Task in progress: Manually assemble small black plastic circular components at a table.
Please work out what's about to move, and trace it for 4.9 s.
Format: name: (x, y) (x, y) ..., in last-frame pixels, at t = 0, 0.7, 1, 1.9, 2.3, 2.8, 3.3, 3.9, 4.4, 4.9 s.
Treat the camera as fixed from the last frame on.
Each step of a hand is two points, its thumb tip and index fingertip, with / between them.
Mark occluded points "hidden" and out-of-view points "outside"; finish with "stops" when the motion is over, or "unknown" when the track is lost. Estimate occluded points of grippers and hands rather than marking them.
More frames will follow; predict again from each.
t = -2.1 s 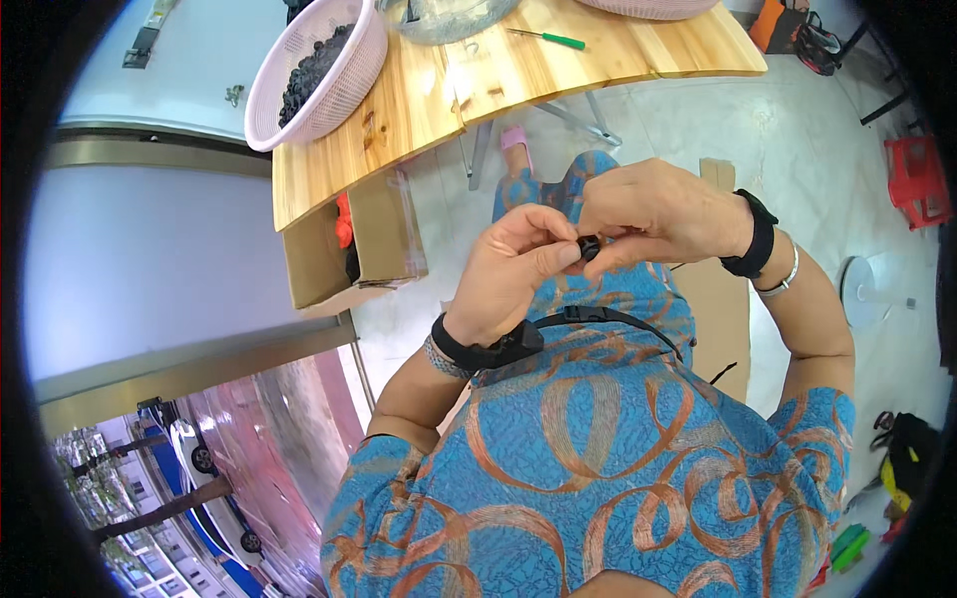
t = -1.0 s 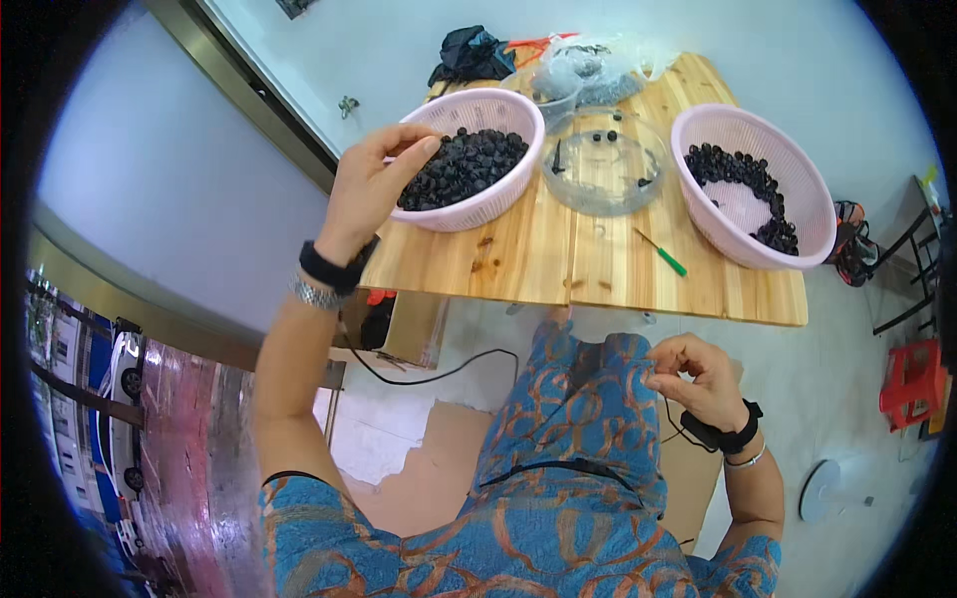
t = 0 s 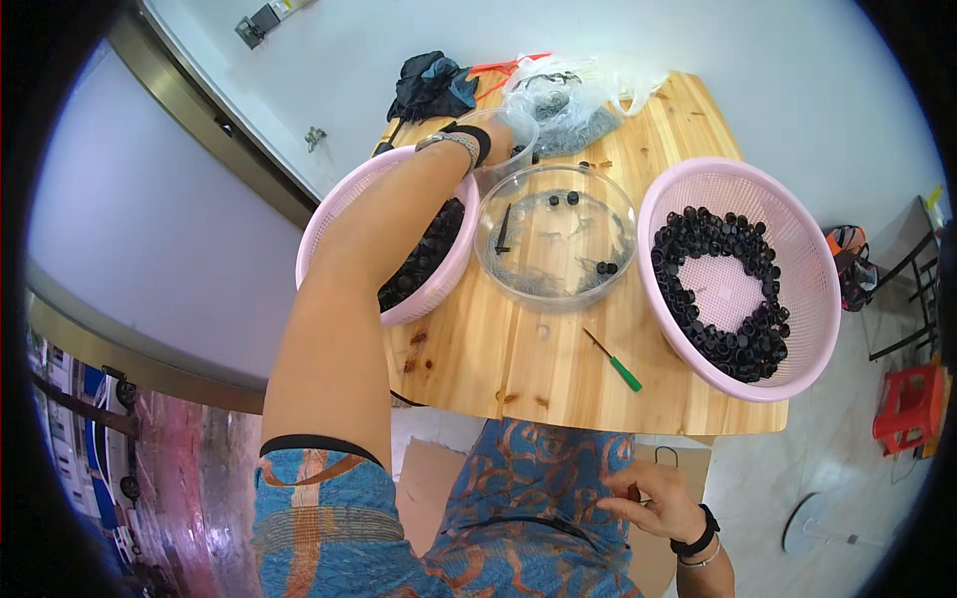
small black plastic disc: hidden hidden hidden (433, 403) (445, 372) (483, 384) (521, 414) (522, 425) (526, 434) (535, 419)
small metal spring: hidden hidden hidden hidden hidden (526, 389) (530, 414) (523, 427) (527, 433) (541, 412)
left hand: (491, 159)/(498, 156) (503, 149)/(506, 141) (494, 109)/(503, 105) (423, 412)/(435, 393) (433, 381)/(448, 358) (464, 395)/(477, 373) (499, 419)/(521, 402) (501, 428)/(519, 412) (513, 438)/(523, 419) (513, 424)/(531, 408)
right hand: (604, 506)/(611, 488) (592, 503)/(604, 477) (572, 373)/(587, 356) (550, 253)/(555, 246) (507, 286)/(512, 279) (540, 385)/(528, 370) (545, 417)/(538, 398) (536, 433)/(535, 418) (539, 442)/(539, 430) (555, 439)/(554, 415)

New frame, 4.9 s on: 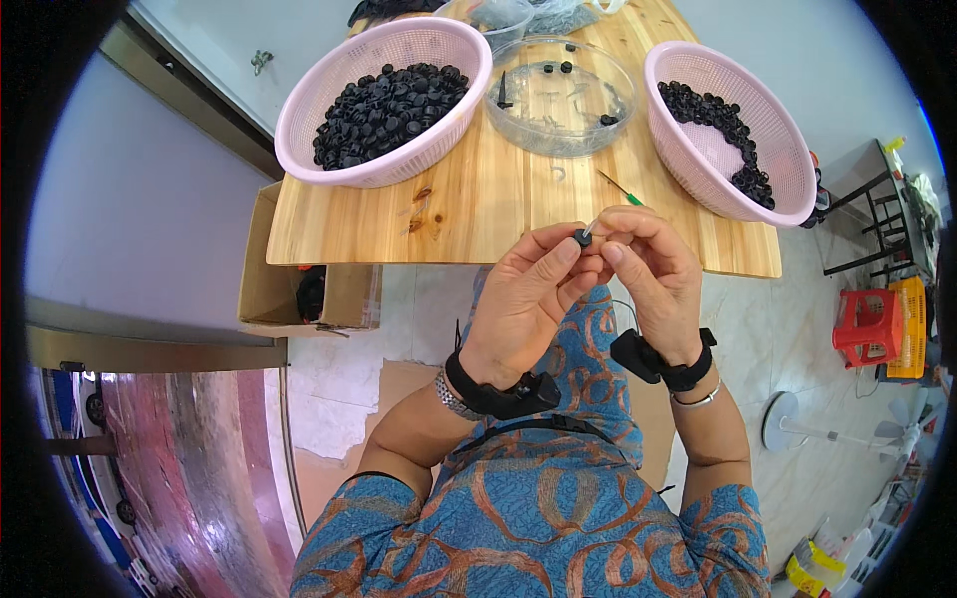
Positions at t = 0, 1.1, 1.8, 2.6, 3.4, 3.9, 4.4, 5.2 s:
small black plastic disc: (583, 238) (774, 277) (783, 284) (780, 279) (758, 266) (733, 278) (715, 284) (673, 275)
small metal spring: (589, 229) (779, 274) (783, 281) (779, 273) (755, 262) (729, 274) (708, 281) hidden
black round plastic cap: hidden hidden hidden (733, 132) (705, 261) (703, 281) (668, 253) (627, 252)
left hand: (561, 246)/(576, 229) (748, 213)/(749, 211) (667, 142)/(667, 133) (731, 133)/(734, 124) (701, 267)/(709, 241) (695, 292)/(708, 263) (653, 261)/(663, 231) (609, 246)/(629, 225)
right hand: (612, 252)/(608, 224) (770, 292)/(782, 268) (788, 295)/(786, 273) (786, 290)/(784, 267) (765, 280)/(762, 252) (737, 293)/(740, 265) (722, 297)/(721, 267) (665, 288)/(684, 268)

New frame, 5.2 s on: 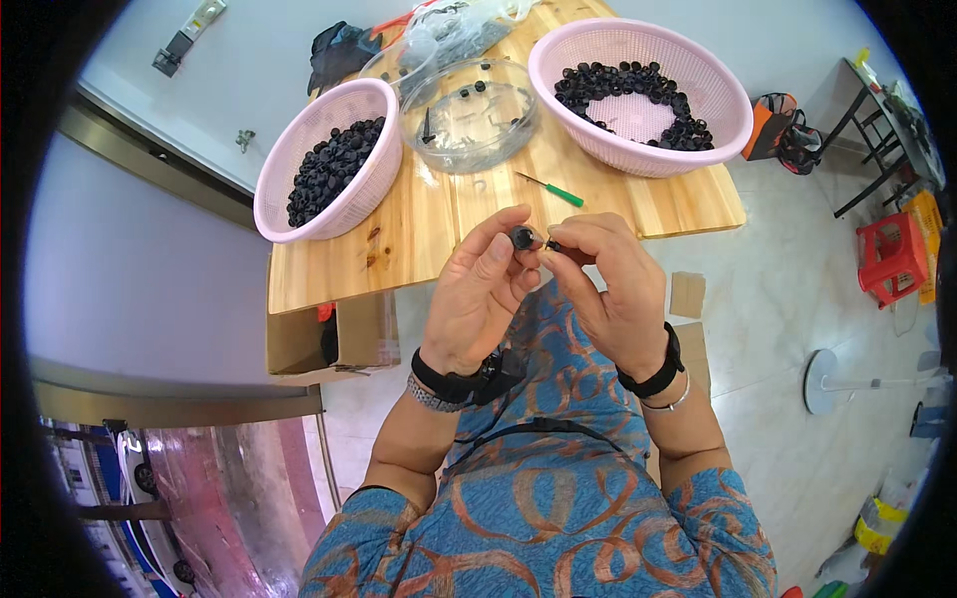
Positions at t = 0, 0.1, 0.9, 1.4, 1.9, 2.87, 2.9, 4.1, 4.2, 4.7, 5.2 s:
black round plastic cap: (522, 238) (520, 238) (523, 232) (530, 240) (538, 247) (551, 279) (550, 280) (556, 296) (556, 293) (567, 305) (582, 277)
left hand: (496, 237)/(521, 213) (492, 236)/(519, 217) (499, 237)/(524, 213) (512, 248)/(528, 219) (522, 256)/(533, 224) (537, 288)/(549, 262) (537, 289)/(549, 263) (539, 283)/(563, 282) (538, 283)/(564, 287) (549, 287)/(568, 300) (549, 284)/(580, 290)
right hand: (553, 261)/(563, 235) (549, 260)/(560, 237) (552, 262)/(564, 240) (554, 264)/(565, 242) (560, 267)/(568, 245) (568, 299)/(577, 280) (568, 300)/(577, 281) (557, 327)/(568, 285) (555, 329)/(570, 284) (560, 334)/(583, 296) (572, 298)/(605, 283)

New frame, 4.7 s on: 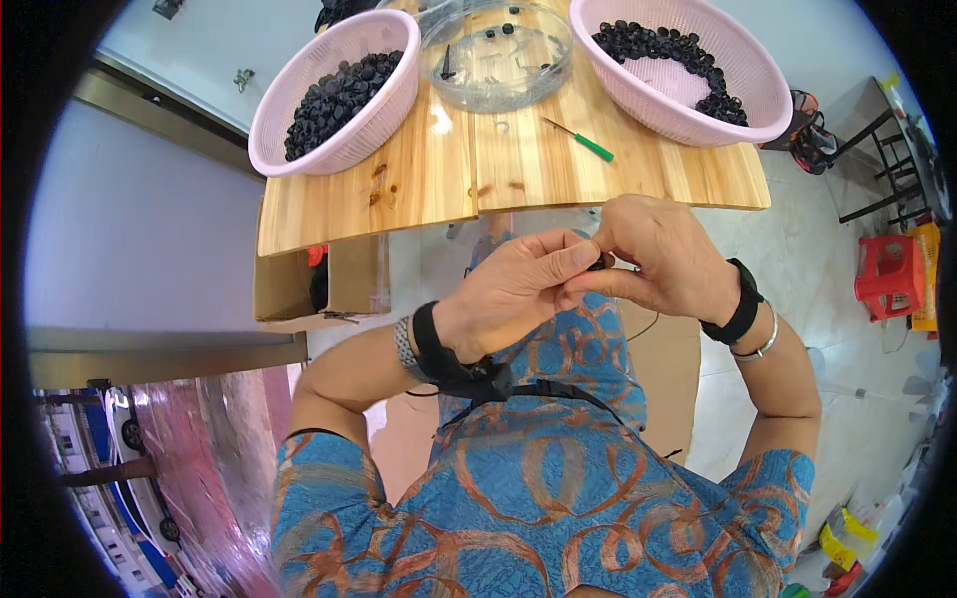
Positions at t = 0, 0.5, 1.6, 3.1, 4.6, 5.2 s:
black round plastic cap: (598, 262) (617, 233) (593, 233) (513, 201) hidden hidden
left hand: (581, 239)/(598, 256) (584, 235)/(612, 246) (598, 249)/(595, 213) (497, 207)/(519, 184) (431, 27)/(437, 23) outside
right hand: (587, 292)/(616, 253) (604, 254)/(640, 242) (618, 211)/(603, 239) (577, 219)/(569, 221) (574, 208)/(583, 203) (505, 66)/(517, 60)

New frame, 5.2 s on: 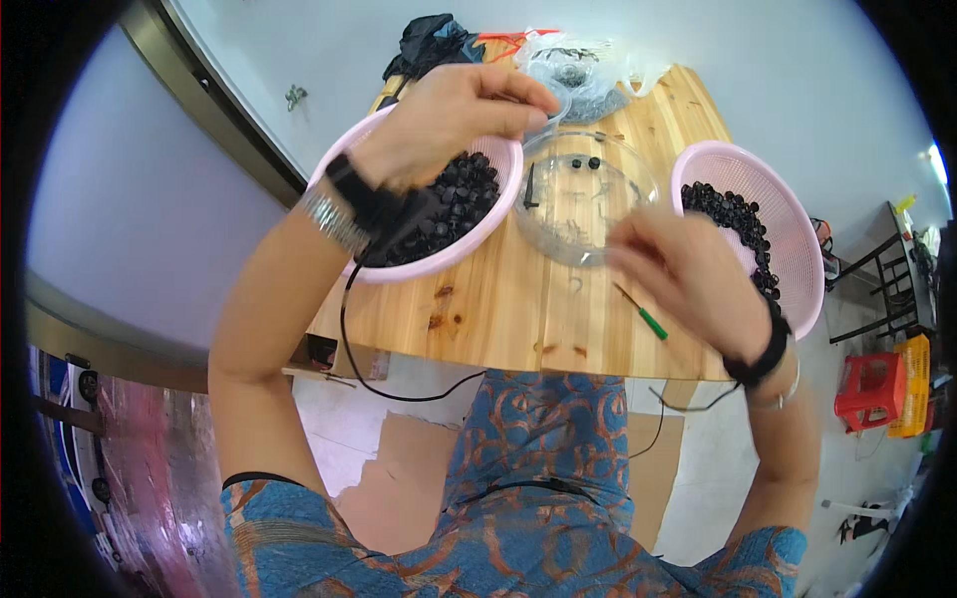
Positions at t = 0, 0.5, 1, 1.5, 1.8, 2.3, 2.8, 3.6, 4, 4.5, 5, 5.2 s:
small black plastic disc: hidden (448, 379) (472, 359) (497, 339) (537, 336) (581, 370) (594, 391) (601, 364) (621, 375) (618, 359) (614, 342) (613, 353)
small metal spring: hidden hidden hidden hidden (566, 312) (591, 364) (597, 384) (604, 358) (624, 369) (620, 353) (615, 335) (615, 348)
black round plastic cap: hidden hidden hidden hidden hidden hidden hidden hidden hidden hidden (673, 353) (623, 373)
left hand: (539, 122)/(546, 114) (442, 387)/(447, 369) (458, 391)/(464, 380) (486, 352)/(491, 327) (522, 347)/(532, 322) (563, 380)/(573, 353) (580, 400)/(587, 375) (590, 372)/(604, 348) (607, 379)/(619, 361) unknown
right hand: (622, 259)/(631, 252) (555, 186)/(561, 176) (555, 186)/(566, 179) (564, 217)/(570, 216) (573, 323)/(572, 299) (615, 363)/(605, 343) (608, 397)/(607, 382) (768, 310)/(766, 293) (770, 253)/(767, 246) (748, 245)/(746, 237) (680, 363)/(687, 339) (626, 389)/(637, 368)

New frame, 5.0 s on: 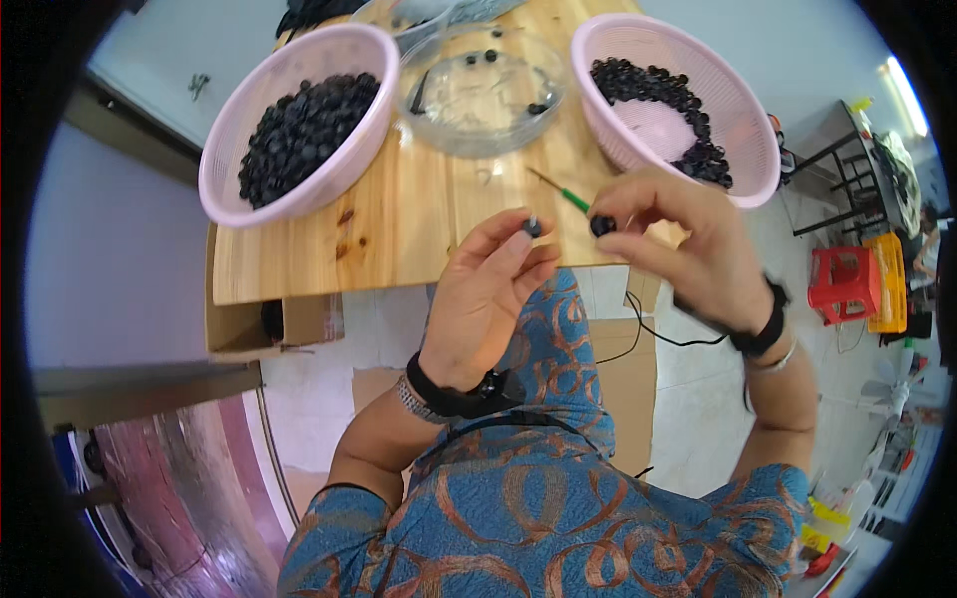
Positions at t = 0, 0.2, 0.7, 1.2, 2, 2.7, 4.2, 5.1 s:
small black plastic disc: (532, 229) (532, 241) (545, 283) (556, 293) (582, 302) (593, 317) (584, 314) (567, 325)
small metal spring: (532, 221) (533, 235) (546, 278) (553, 294) (584, 302) (594, 319) (575, 312) (557, 323)
black round plastic cap: (603, 226) (547, 260) (546, 302) (554, 315) (576, 322) (584, 339) (547, 305) (541, 317)
left hand: (513, 244)/(522, 218) (517, 254)/(528, 230) (519, 291)/(534, 263) (531, 296)/(542, 285) (561, 309)/(565, 291) (576, 328)/(584, 299) (533, 322)/(541, 285) (537, 336)/(530, 286)
right hand: (614, 237)/(616, 207) (557, 281)/(562, 252) (566, 289)/(557, 265) (570, 308)/(564, 284) (590, 312)/(581, 290) (595, 329)/(602, 304) (584, 331)/(583, 301) (568, 344)/(572, 316)

